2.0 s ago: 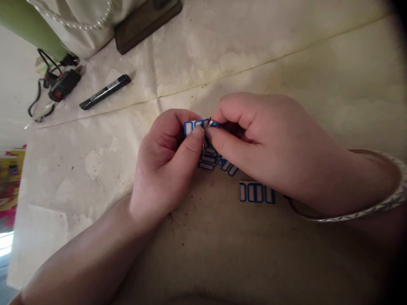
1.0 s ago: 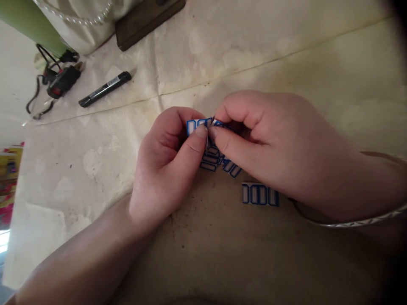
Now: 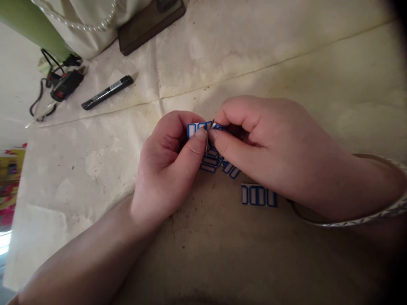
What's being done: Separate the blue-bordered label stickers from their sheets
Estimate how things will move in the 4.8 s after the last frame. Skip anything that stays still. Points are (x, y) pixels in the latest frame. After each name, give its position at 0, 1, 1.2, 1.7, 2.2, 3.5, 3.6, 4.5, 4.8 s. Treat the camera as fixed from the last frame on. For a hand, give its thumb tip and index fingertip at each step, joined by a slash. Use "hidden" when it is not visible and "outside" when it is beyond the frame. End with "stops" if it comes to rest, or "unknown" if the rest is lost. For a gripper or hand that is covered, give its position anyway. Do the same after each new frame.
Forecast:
stack of blue-bordered label strips: (202, 129) (198, 129) (200, 124) (190, 117) (193, 132) (199, 127) (195, 124) stops
pile of blue-bordered label strips: (218, 163) (218, 163) (218, 163) (218, 163) (218, 163) (218, 163) (218, 163) (235, 203) (238, 206)
left hand: (207, 133)/(211, 133) (199, 134)/(203, 135) (197, 131)/(202, 137) (169, 118)/(182, 126) (190, 126)/(202, 136) (196, 126)/(200, 131) (191, 123)/(195, 129) stops
right hand: (215, 133)/(221, 146) (214, 122)/(216, 138) (219, 110)/(214, 123) (218, 104)/(223, 123) (207, 129)/(201, 124) (217, 109)/(220, 131) (224, 107)/(221, 122) (259, 194)/(237, 178) (255, 180)/(243, 183)

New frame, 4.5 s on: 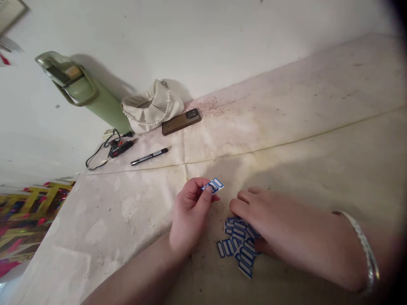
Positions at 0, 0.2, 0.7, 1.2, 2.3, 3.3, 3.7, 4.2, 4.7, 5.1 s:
stack of blue-bordered label strips: (213, 186) (214, 186) (214, 186) (215, 188) (224, 193) (220, 190) (221, 191) (222, 191) (223, 193) (229, 198)
blue-bordered label strip: hidden hidden hidden (246, 193) (231, 193) (224, 189) hidden hidden hidden hidden
left hand: (211, 186)/(213, 187) (211, 186)/(213, 188) (213, 186)/(214, 189) (214, 187)/(216, 189) (219, 194)/(233, 191) (219, 195)/(224, 178) (223, 196)/(225, 189) (219, 193)/(224, 184) (227, 201)/(220, 179) (232, 207)/(228, 190)
right hand: (256, 235)/(240, 222) (252, 224)/(244, 226) unknown

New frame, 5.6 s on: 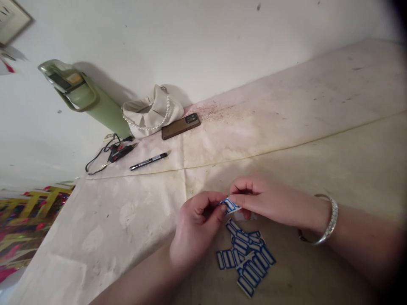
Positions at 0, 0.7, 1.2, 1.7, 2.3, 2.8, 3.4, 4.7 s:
stack of blue-bordered label strips: (230, 204) (226, 200) (226, 200) (222, 196) (226, 200) (224, 201) (222, 202) (221, 203)
left hand: (224, 207)/(228, 201) (219, 203)/(227, 194) (225, 208)/(223, 192) (217, 199)/(218, 191) (218, 202)/(228, 194) (216, 200)/(225, 194) (227, 211)/(227, 193) (227, 212)/(226, 194)

